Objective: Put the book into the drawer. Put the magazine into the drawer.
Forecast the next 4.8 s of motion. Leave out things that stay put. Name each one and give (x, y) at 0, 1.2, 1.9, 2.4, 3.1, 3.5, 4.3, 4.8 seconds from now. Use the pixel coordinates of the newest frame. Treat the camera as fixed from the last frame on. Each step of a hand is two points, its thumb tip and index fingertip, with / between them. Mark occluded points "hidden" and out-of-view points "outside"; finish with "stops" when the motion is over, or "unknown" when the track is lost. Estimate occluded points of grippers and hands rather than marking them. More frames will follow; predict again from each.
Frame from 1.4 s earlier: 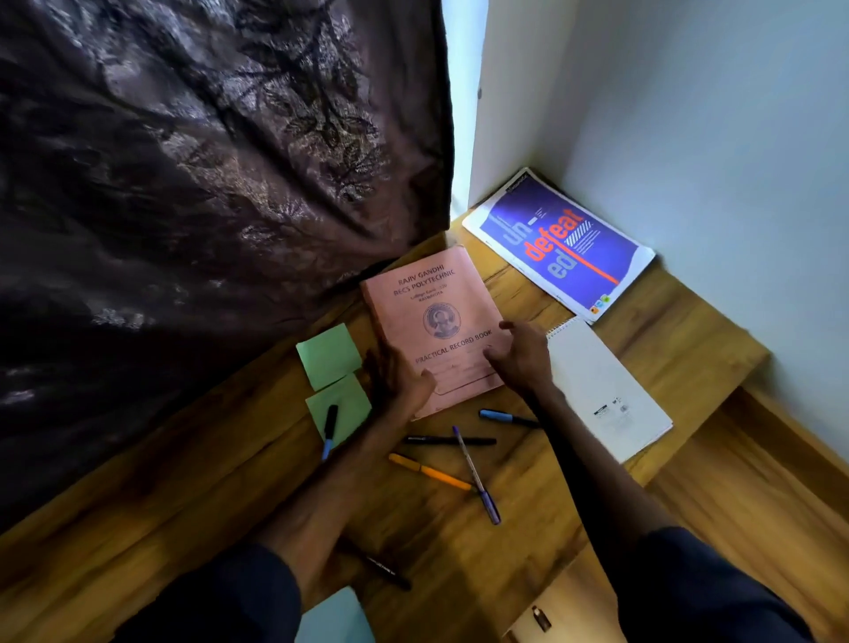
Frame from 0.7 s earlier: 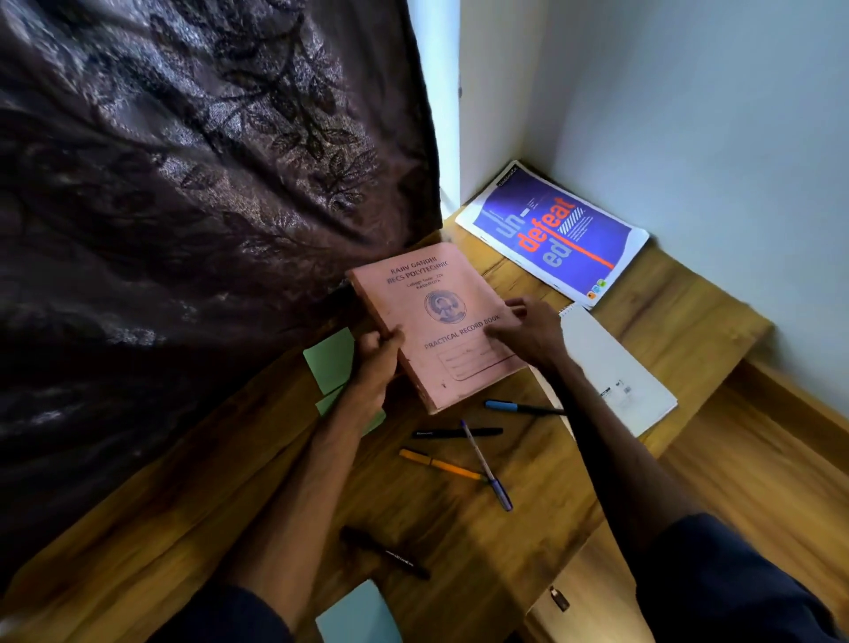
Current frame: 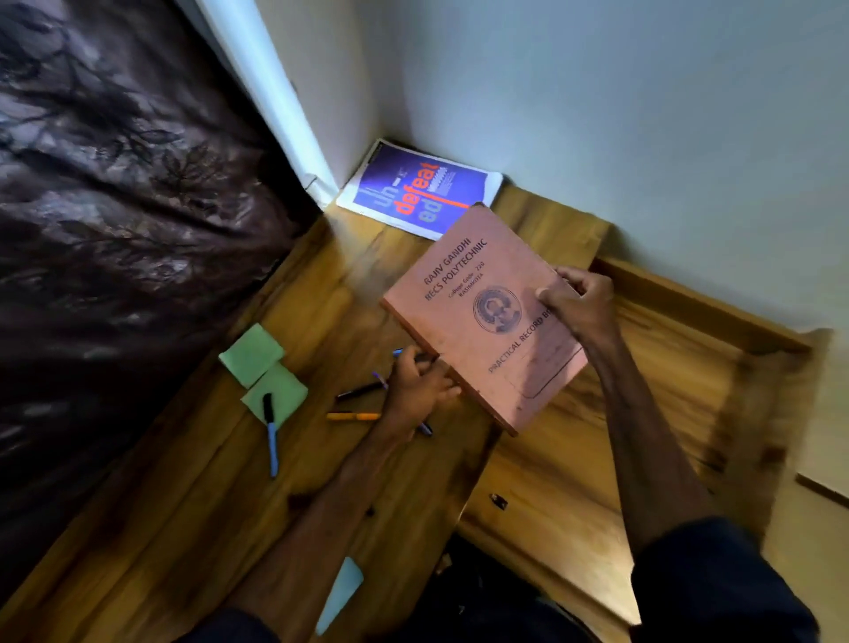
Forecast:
pink record book: (496, 314) (624, 340) (623, 343) (629, 343) (640, 338) stops
purple "undefeated" magazine: (419, 192) (419, 192) (419, 192) (419, 192) (419, 192) (419, 192) (411, 187) (452, 220)
left hand: (447, 356)/(436, 349) (593, 400)/(582, 389) (576, 398)/(553, 342) (580, 400)/(558, 343) (500, 321)/(506, 304) (380, 297)/(376, 275) (379, 295)/(372, 266) (389, 284)/(390, 284)
right hand: (539, 288)/(542, 275) (676, 375)/(681, 375) (621, 400)/(661, 378) (626, 400)/(668, 378) (541, 282)/(546, 280) (447, 225)/(479, 228) (449, 203)/(461, 198) (497, 255)/(505, 237)

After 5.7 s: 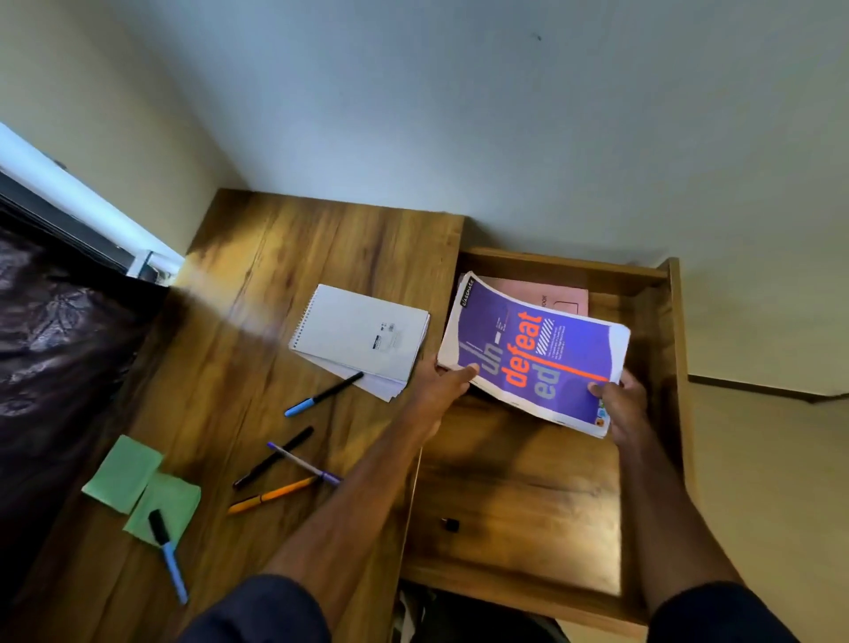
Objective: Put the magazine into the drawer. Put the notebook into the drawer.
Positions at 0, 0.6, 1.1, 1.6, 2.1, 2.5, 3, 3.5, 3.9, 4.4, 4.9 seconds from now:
purple "undefeated" magazine: (531, 354) (520, 328) stops
white spiral notebook: (361, 337) (361, 337) (361, 337) (361, 337) (361, 337) (361, 337) (361, 337) (361, 337) (353, 338) (360, 344) (376, 346)
left hand: (477, 366)/(461, 355) (495, 378)/(478, 359) (496, 387)/(475, 354) (502, 386)/(472, 353) (500, 390)/(471, 353) (493, 389)/(467, 353) (489, 392)/(468, 354) (414, 388)/(418, 372) (361, 406)/(351, 376) (364, 411)/(348, 379) (370, 422)/(362, 392)
right hand: (585, 376)/(595, 368) (572, 333)/(586, 324) (561, 347)/(584, 330) (562, 352)/(584, 345) (571, 373)/(583, 371) (568, 383)/(578, 383) (558, 389)/(571, 389) (447, 347)/(452, 341) (370, 359)/(400, 314) (364, 364)/(408, 337) (382, 379)/(405, 355)

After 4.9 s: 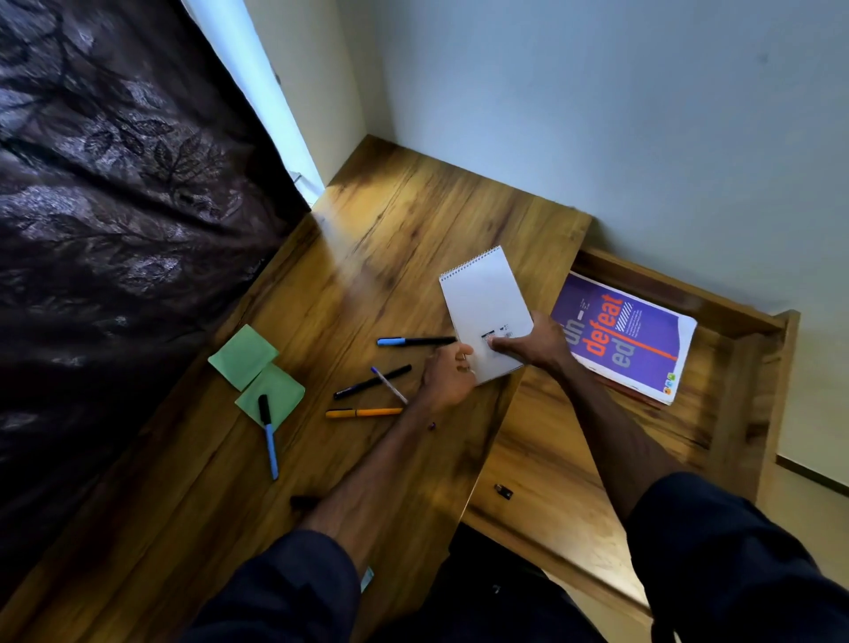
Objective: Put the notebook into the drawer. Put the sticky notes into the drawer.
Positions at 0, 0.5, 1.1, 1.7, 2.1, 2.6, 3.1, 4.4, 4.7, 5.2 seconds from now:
white spiral notebook: (487, 312) (521, 301) (542, 311) (597, 347) (605, 416) (591, 412) (586, 413) (566, 395) stops
left hand: (471, 376)/(467, 348) (492, 335)/(466, 338) (514, 325)/(505, 315) (536, 336)/(520, 325) (548, 417)/(537, 399) (546, 419)/(537, 405) (547, 422)/(532, 397) (549, 417)/(543, 394) (475, 391)/(481, 383) (289, 457)/(296, 445)
right hand: (492, 341)/(513, 327) (534, 326)/(550, 312) (575, 349)/(576, 331) (648, 362)/(654, 360) (642, 437)/(658, 423) (628, 429)/(645, 421) (616, 436)/(643, 430) (602, 379)/(617, 378) (499, 339)/(499, 334) (345, 396)/(338, 393)

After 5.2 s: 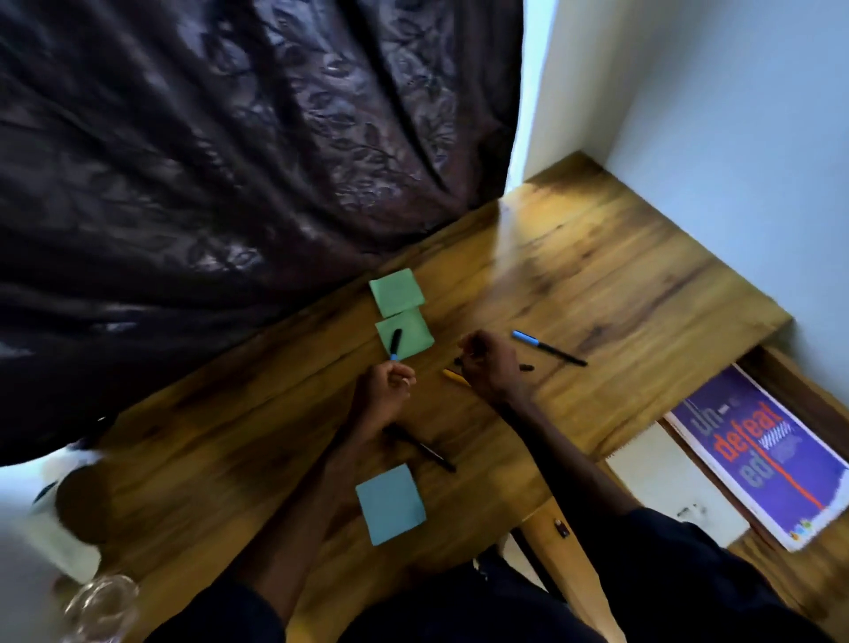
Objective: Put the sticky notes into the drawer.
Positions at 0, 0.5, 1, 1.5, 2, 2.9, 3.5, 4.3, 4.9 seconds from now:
green sticky note pad: (405, 333) (405, 333) (405, 328) (379, 323) (350, 334) (454, 371) (661, 510) (707, 545) (744, 577)
green sticky note pad: (397, 292) (397, 292) (397, 292) (397, 292) (391, 291) (527, 355) (727, 499) (763, 570) (772, 574)
left hand: (404, 385)/(414, 379) (374, 380)/(365, 362) (373, 384)/(362, 359) (363, 330)/(363, 334) (330, 340)/(328, 344) (437, 384)/(432, 382) (641, 521)/(624, 508) (684, 555)/(666, 539) (728, 601)/(711, 585)
right hand: (469, 360)/(465, 355) (398, 342)/(426, 324) (414, 332)/(421, 339) (394, 324)/(394, 334) (389, 299)/(424, 288) (536, 365)/(542, 361) (748, 518)/(760, 520) (778, 581)/(804, 592) (744, 604)/(744, 600)

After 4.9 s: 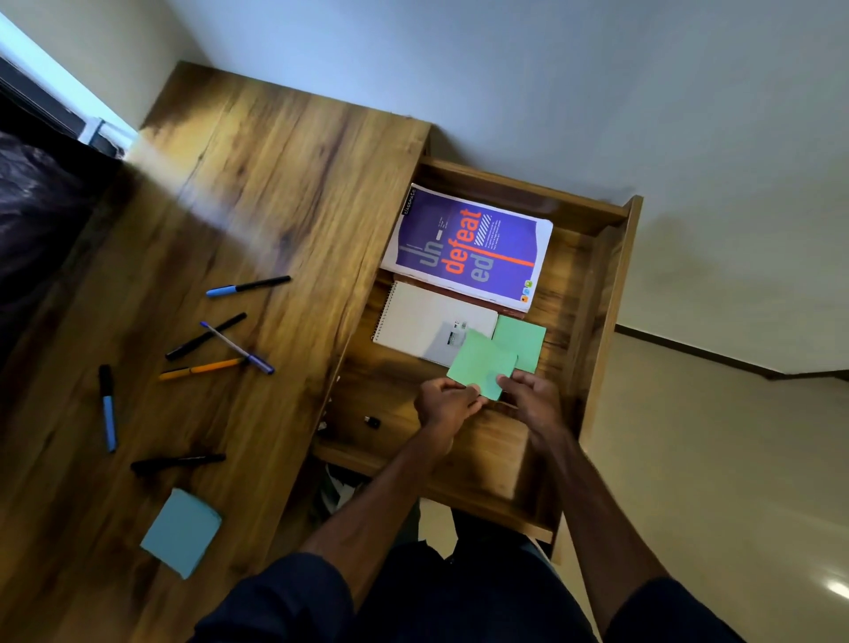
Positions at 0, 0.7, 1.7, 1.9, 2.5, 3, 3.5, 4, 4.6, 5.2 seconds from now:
green sticky note pad: (482, 365) (508, 389) stops
left hand: (480, 390)/(468, 387) (470, 410)/(466, 401) (457, 412)/(456, 405) (453, 411)/(454, 404) (443, 411)/(446, 407) (441, 415)/(443, 409) (412, 391)/(415, 382) (124, 426)/(128, 418) (58, 494)/(59, 488) (170, 531)/(131, 514)
right hand: (499, 381)/(501, 377) (519, 399)/(536, 396) (496, 410)/(511, 380) (492, 396)/(506, 363) (497, 390)/(518, 358) (490, 391)/(512, 359) (439, 349)/(428, 340) (195, 350)/(179, 346) (68, 435)/(69, 436) (199, 490)/(193, 490)

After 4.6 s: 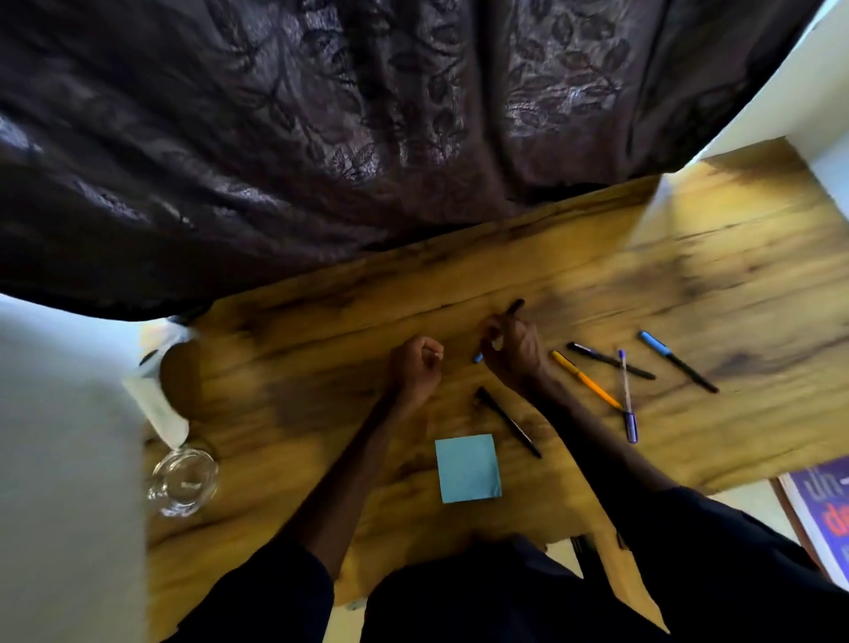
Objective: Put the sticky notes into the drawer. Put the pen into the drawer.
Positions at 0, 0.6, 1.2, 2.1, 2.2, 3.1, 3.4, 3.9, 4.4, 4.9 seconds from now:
blue sticky note pad: (468, 468) (470, 461) (511, 483) outside outside outside outside stops
clear pen with purple cap: (627, 396) (627, 396) (627, 396) (627, 396) (627, 396) (627, 396) (627, 396) (627, 396) (626, 392) (684, 409)
left hand: (437, 359)/(439, 354) (476, 469)/(458, 422) (508, 484)/(497, 474) outside/(709, 642) outside outside/(682, 642) (684, 635)/(682, 625) (626, 482)/(624, 485) (568, 414)/(573, 416) (610, 385)/(578, 389)
right hand: (489, 337)/(484, 335) (521, 469)/(516, 463) (559, 521)/(565, 519) outside outside outside outside (676, 484)/(681, 472) (623, 429)/(638, 427) (690, 453)/(689, 451)

